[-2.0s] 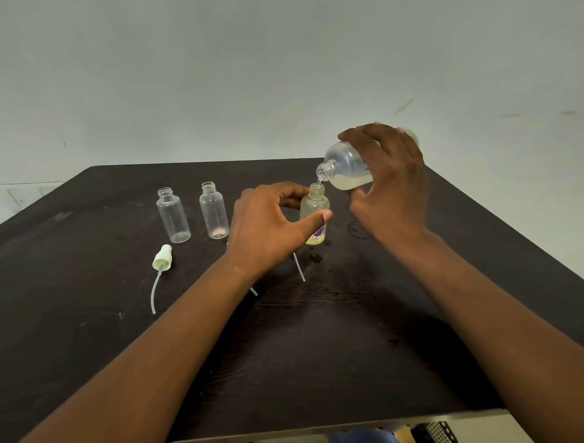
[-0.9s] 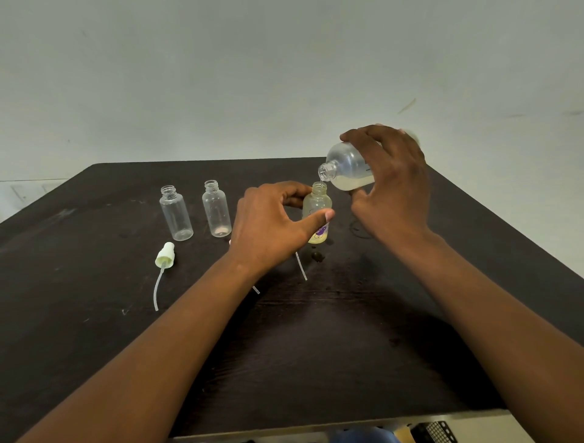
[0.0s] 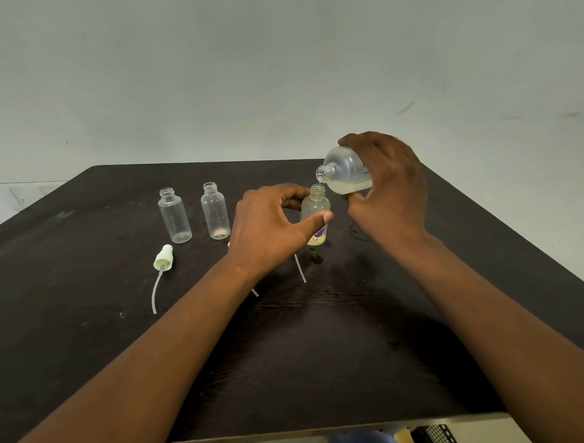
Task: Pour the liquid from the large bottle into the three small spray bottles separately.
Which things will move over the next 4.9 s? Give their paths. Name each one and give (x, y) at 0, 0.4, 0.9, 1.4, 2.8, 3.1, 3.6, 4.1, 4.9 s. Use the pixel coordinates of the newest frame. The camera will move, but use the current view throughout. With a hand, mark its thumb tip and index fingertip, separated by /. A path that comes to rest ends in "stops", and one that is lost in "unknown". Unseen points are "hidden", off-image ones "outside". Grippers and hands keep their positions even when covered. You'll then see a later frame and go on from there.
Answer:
large clear bottle with blue label: (360, 168) (361, 172) (359, 179) (358, 181) (301, 193) (286, 199) (298, 205) (317, 193) (334, 175)
small bottle with purple floral print: (316, 216) (310, 209) (307, 208) (310, 213) hidden hidden hidden hidden (304, 219)
small plain clear bottle: (215, 212) (215, 212) (215, 212) (215, 212) (215, 212) (214, 210) (213, 201) (247, 207) (268, 229)
left hand: (330, 207)/(313, 190) (326, 199)/(309, 186) (319, 196)/(303, 186) (325, 204)/(309, 189) (228, 199)/(195, 175) (228, 200)/(202, 191) (223, 191)/(199, 174) (256, 195)/(238, 181) (279, 226)/(273, 204)
right hand: (357, 191)/(348, 142) (331, 188)/(356, 146) (329, 171)/(361, 153) (332, 169)/(363, 155) (268, 177)/(307, 167) (252, 183)/(293, 171) (268, 189)/(304, 178) (285, 185)/(329, 173) (311, 196)/(327, 143)

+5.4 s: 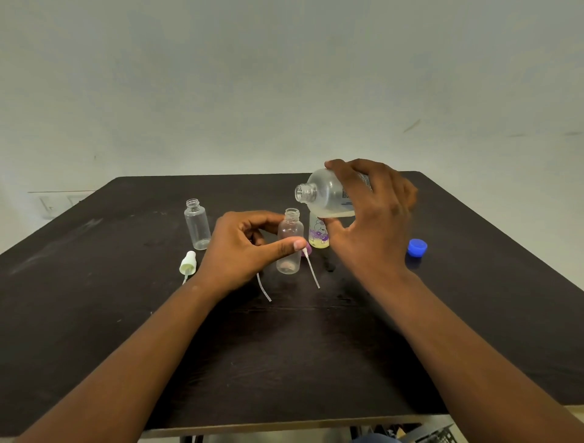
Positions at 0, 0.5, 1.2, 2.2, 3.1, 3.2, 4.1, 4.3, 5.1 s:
right hand: (334, 212)/(335, 163) (345, 215)/(335, 164) (344, 216)/(334, 165) (344, 214)/(330, 167) (349, 215)/(331, 166) (349, 214)/(332, 165) (349, 215)/(334, 164) stops

